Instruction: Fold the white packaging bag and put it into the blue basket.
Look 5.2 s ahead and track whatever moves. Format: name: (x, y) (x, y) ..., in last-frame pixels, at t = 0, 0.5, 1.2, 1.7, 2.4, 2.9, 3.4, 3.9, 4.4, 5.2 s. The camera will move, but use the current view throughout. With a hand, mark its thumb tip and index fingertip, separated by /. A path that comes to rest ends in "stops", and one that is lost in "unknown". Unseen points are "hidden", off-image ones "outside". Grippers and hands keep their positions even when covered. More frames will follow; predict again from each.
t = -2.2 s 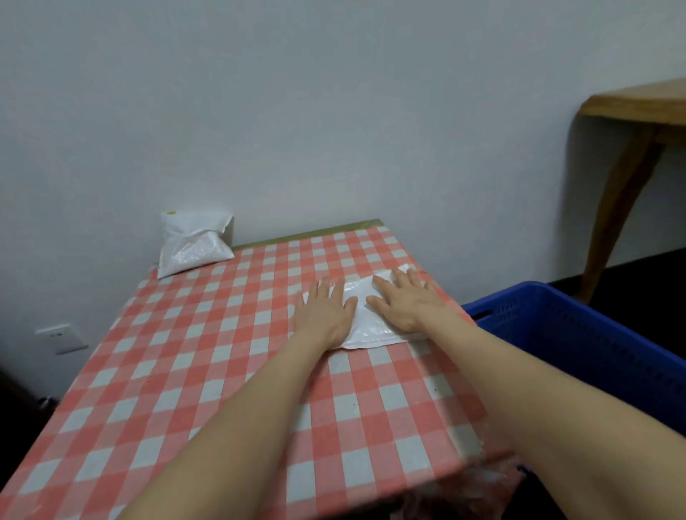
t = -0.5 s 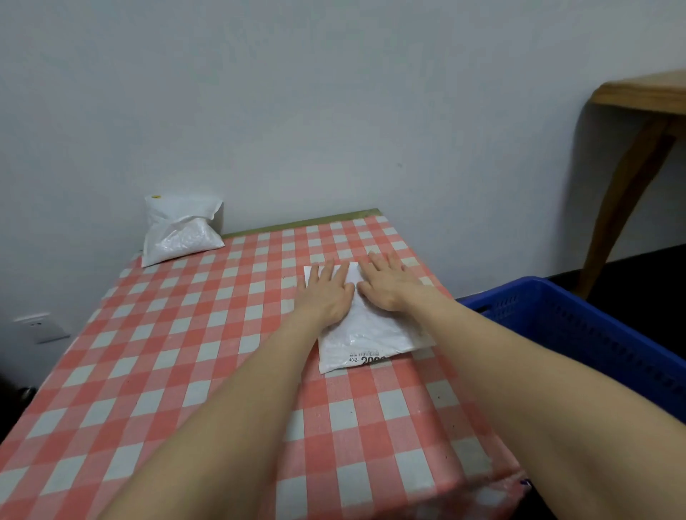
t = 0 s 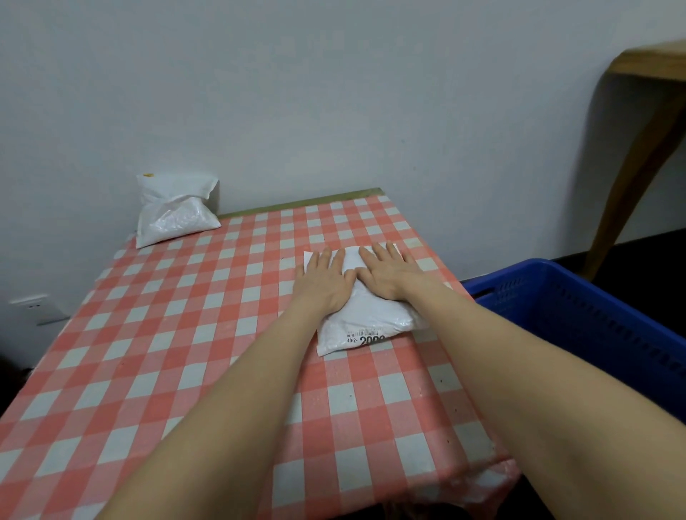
white plastic mailer bag with black print: (362, 299) (362, 300) (362, 294) (362, 293) (361, 295) (360, 295) (359, 295) (362, 298) (366, 298) (477, 248)
left hand: (348, 267)/(338, 246) (342, 268)/(341, 249) (364, 293)/(357, 265) (365, 299)/(358, 269) (361, 287)/(353, 263) (350, 270)/(343, 245) (351, 270)/(342, 250) (347, 271)/(342, 248) (351, 276)/(333, 249) (445, 252)/(419, 260)
right hand: (360, 266)/(363, 246) (361, 266)/(362, 247) (374, 286)/(375, 258) (375, 296)/(376, 267) (371, 285)/(376, 265) (360, 269)/(365, 246) (359, 270)/(365, 249) (362, 266)/(365, 245) (379, 276)/(386, 250) (520, 267)/(511, 260)

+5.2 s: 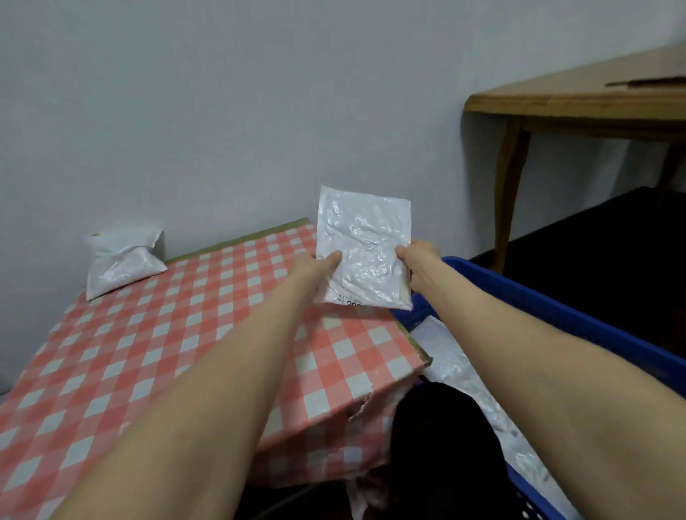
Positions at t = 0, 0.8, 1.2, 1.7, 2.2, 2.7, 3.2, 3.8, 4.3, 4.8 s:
white plastic mailer bag with black print: (364, 249) (509, 326) (521, 368) (538, 426) hidden hidden hidden hidden hidden hidden
white bubble mailer with yellow sticker: (124, 261) (124, 261) (124, 261) (124, 261) (124, 261) (124, 261) (124, 261) (155, 224) (248, 243) (298, 292)
left hand: (340, 255)/(327, 265) (471, 312)/(468, 312) unknown
right hand: (397, 258)/(390, 254) (540, 361)/(537, 357) unknown

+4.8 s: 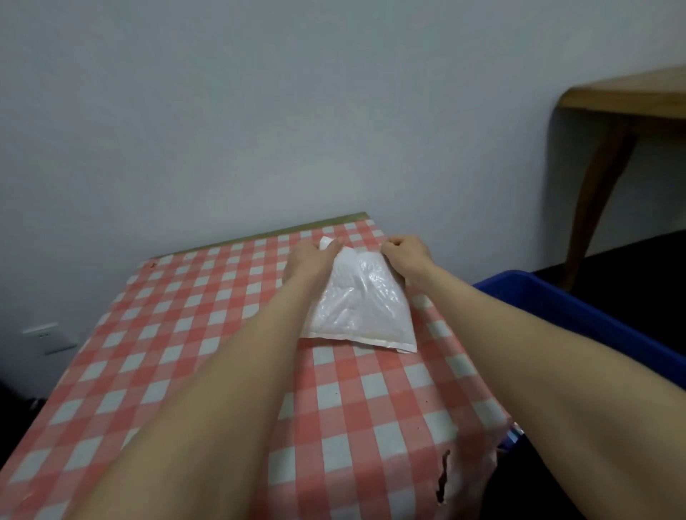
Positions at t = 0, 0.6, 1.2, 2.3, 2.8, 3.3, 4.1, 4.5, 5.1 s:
white bubble mailer with yellow sticker: (361, 298) (366, 292) (367, 295) (367, 297) (363, 288) (360, 293) (357, 279) (373, 267) (366, 292)
left hand: (337, 234)/(322, 249) (322, 253)/(308, 243) (354, 274)/(350, 254) (354, 278)/(350, 262) (351, 271)/(345, 255) (331, 274)/(320, 275) (320, 259)/(302, 256) (330, 259)/(328, 266) (320, 275)/(322, 254)
right hand: (388, 248)/(389, 260) (392, 259)/(401, 258) (369, 272)/(370, 258) (368, 274)/(369, 264) (363, 266)/(365, 256) (350, 278)/(369, 266) (372, 258)/(391, 263) (406, 240)/(407, 263) (397, 254)/(406, 240)

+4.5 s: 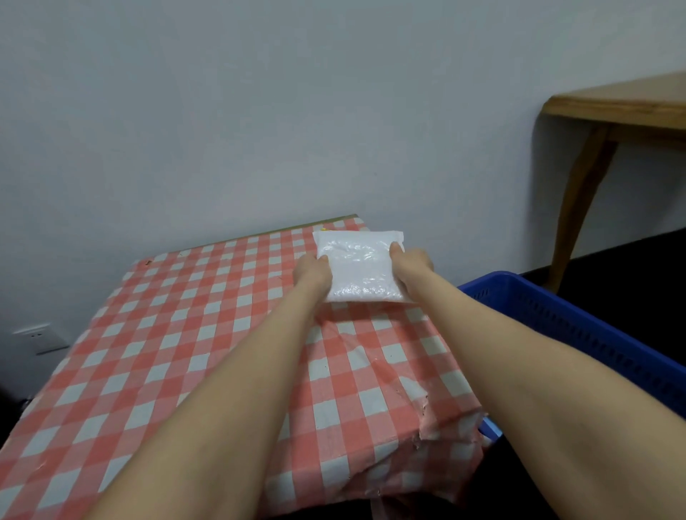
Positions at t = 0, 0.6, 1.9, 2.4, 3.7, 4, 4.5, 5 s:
white bubble mailer with yellow sticker: (361, 266) (355, 290) (351, 297) (351, 297) (351, 297) (350, 298) (355, 293) (332, 278)
left hand: (320, 258)/(318, 265) (310, 273)/(312, 253) (337, 281)/(335, 266) (338, 283)/(334, 266) (337, 286)/(336, 270) (338, 285)/(337, 269) (339, 287)/(327, 276) (287, 245)/(273, 251)
right hand: (393, 240)/(394, 261) (384, 253)/(393, 240) (353, 282)/(356, 266) (352, 282)/(357, 265) (350, 284)/(354, 269) (350, 286)/(353, 268) (371, 288)/(388, 277) (365, 241)/(382, 243)

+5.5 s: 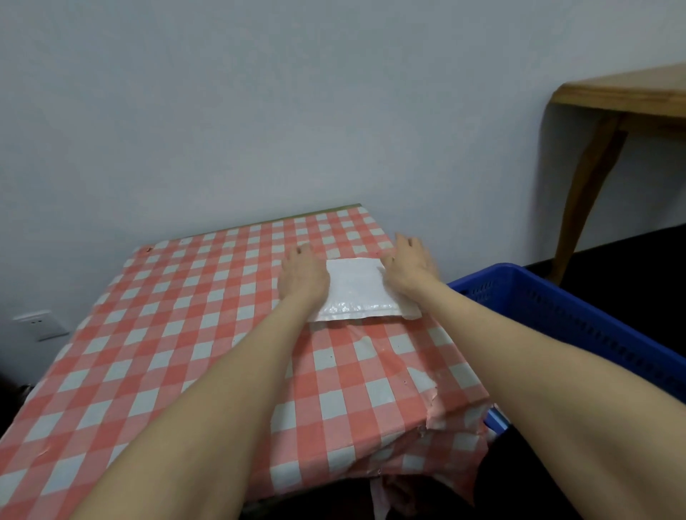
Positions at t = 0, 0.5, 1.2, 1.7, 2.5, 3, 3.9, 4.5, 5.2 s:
white bubble mailer with yellow sticker: (360, 288) (356, 295) (355, 298) (355, 297) (355, 296) (354, 297) (357, 295) (409, 252) (544, 312)
left hand: (313, 260)/(302, 243) (340, 277)/(339, 256) (340, 281)/(340, 262) (339, 280)/(339, 261) (341, 284)/(338, 264) (342, 285)/(338, 266) (316, 277)/(303, 259) (376, 244)/(359, 253) (500, 288)/(495, 287)
right hand: (385, 254)/(400, 234) (359, 279)/(358, 259) (357, 281)/(359, 263) (357, 281)/(358, 262) (356, 282)/(361, 262) (356, 284)/(361, 265) (390, 273)/(412, 252) (433, 264)/(438, 263) (573, 359)/(572, 356)

